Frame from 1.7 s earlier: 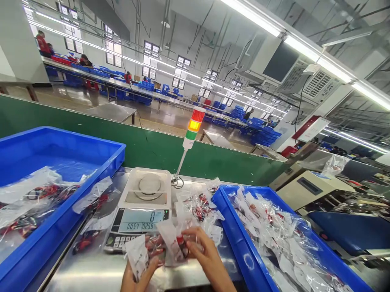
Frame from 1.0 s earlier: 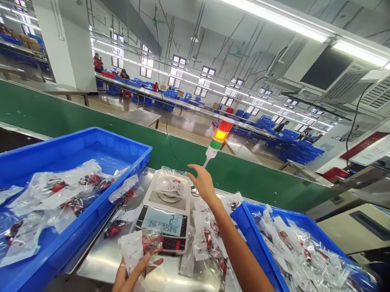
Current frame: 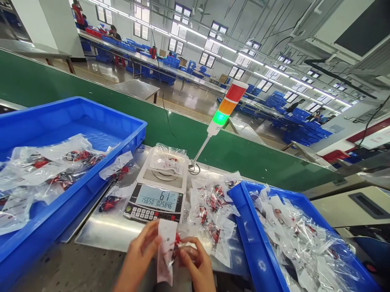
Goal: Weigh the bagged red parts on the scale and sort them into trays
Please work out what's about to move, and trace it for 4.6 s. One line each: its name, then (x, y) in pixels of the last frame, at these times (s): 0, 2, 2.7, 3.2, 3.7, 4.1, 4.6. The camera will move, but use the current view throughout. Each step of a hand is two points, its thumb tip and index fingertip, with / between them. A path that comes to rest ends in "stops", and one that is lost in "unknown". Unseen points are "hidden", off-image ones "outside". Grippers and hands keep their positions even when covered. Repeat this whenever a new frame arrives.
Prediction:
clear bag of red parts: (168, 161) (168, 161) (168, 151) hidden hidden hidden hidden
clear bag of red parts: hidden hidden (298, 218) (165, 165) (169, 166) (169, 166) (172, 161)
left hand: (162, 226)/(160, 217) (135, 161)/(136, 160) (163, 139)/(159, 142) (54, 118)/(27, 116) (139, 156)/(143, 152) (164, 160)/(167, 161) (167, 156)/(167, 158)

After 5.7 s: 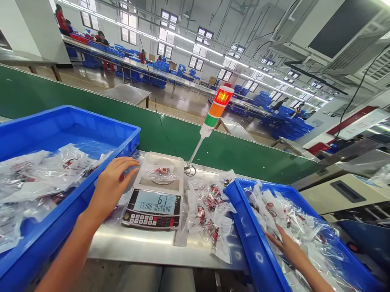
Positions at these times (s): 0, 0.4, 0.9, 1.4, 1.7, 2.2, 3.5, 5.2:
clear bag of red parts: (161, 172) (161, 172) (163, 170) (191, 177) (228, 182) hidden hidden hidden
clear bag of red parts: hidden hidden (296, 223) (294, 199) (276, 172) (205, 183) (163, 172) (212, 203)
clear bag of red parts: hidden hidden (291, 202) (295, 178) (286, 153) (209, 163) (203, 168) (159, 170)
left hand: (138, 169)/(140, 168) (151, 178)/(156, 172) (155, 170)/(157, 174) (187, 167)/(191, 166) (220, 188)/(224, 187) (200, 185)/(199, 178) (167, 169)/(169, 166) (221, 228)/(221, 225)
right hand: (270, 230)/(273, 225) (275, 229)/(273, 231) (332, 231)/(329, 232) (327, 210)/(321, 210) (312, 179)/(305, 182) (235, 177)/(231, 180) (216, 174)/(215, 176) unknown

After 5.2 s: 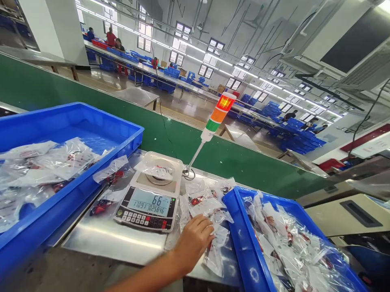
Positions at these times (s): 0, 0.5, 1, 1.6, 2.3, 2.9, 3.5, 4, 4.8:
clear bag of red parts: (156, 170) (156, 170) (168, 163) hidden hidden hidden hidden hidden hidden
clear bag of red parts: hidden hidden (317, 238) (225, 182) (173, 160) (157, 170) (162, 170) (208, 189) (200, 188)
clear bag of red parts: hidden hidden (295, 220) (208, 169) (157, 217) (161, 248) (213, 211) (228, 146) (161, 172)
left hand: (215, 235)/(215, 233) (146, 183)/(153, 178) (162, 156)/(165, 157) (206, 193)/(196, 170) (150, 215)/(151, 211) (160, 240)/(164, 229) (152, 175)/(160, 172) (198, 196)/(203, 196) (191, 240)/(198, 238)

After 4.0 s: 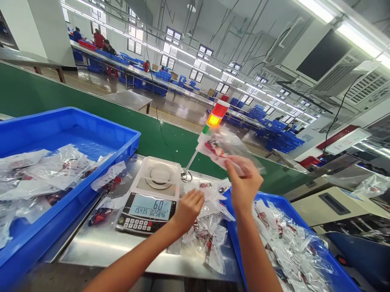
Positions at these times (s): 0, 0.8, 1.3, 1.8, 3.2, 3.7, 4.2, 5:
clear bag of red parts: (225, 151) (162, 177) (162, 177) (167, 175) hidden hidden hidden hidden
clear bag of red parts: hidden hidden hidden (268, 214) (164, 169) (162, 164) (238, 222) hidden
left hand: (198, 199)/(202, 198) (195, 241)/(201, 239) (146, 217)/(152, 213) (163, 168)/(168, 169) (144, 206)/(145, 204) (167, 150)/(160, 147) (230, 230)/(241, 235) (232, 254)/(240, 249)
right hand: (222, 162)/(222, 161) (271, 258)/(272, 253) (269, 269)/(265, 266) (293, 219)/(294, 221) (229, 219)/(234, 210) (292, 258)/(289, 249) (289, 243)/(286, 233) (289, 223)/(291, 221)

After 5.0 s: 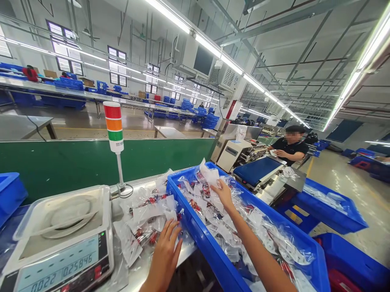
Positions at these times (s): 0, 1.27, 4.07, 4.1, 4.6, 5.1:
clear bag of red parts: (209, 175) outside hidden hidden (68, 269) (42, 231)
clear bag of red parts: hidden hidden (185, 163) (186, 172) hidden hidden
left hand: (178, 239)/(183, 230) outside unknown
right hand: (210, 182)/(212, 180) (181, 253)/(184, 232) (189, 169)/(191, 171) (187, 175)/(190, 179) (76, 245)/(85, 252) (60, 273)/(58, 264)

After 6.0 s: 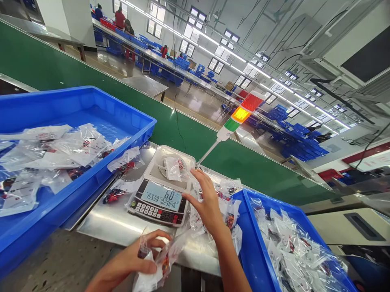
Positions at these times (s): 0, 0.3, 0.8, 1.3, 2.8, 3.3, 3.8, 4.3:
clear bag of red parts: (175, 169) (212, 154) hidden hidden hidden hidden hidden hidden
clear bag of red parts: (172, 250) (172, 242) (185, 243) (190, 154) (175, 168) (177, 163) hidden hidden
clear bag of red parts: (149, 269) (148, 262) (161, 266) (135, 257) (179, 241) (240, 246) (305, 252) (170, 163)
left hand: (153, 272)/(169, 241) (150, 264)/(167, 234) (166, 262)/(179, 237) (140, 235)/(153, 221) (171, 252)/(166, 238) (186, 163)/(192, 165) (269, 252)/(276, 250) (220, 245)/(225, 247)
right hand: (181, 192)/(183, 177) (224, 159)/(218, 160) (213, 237)/(212, 219) (201, 166)/(197, 164) (183, 248)/(178, 249) (238, 254)/(236, 250) (295, 265)/(299, 250) (208, 178)/(201, 174)

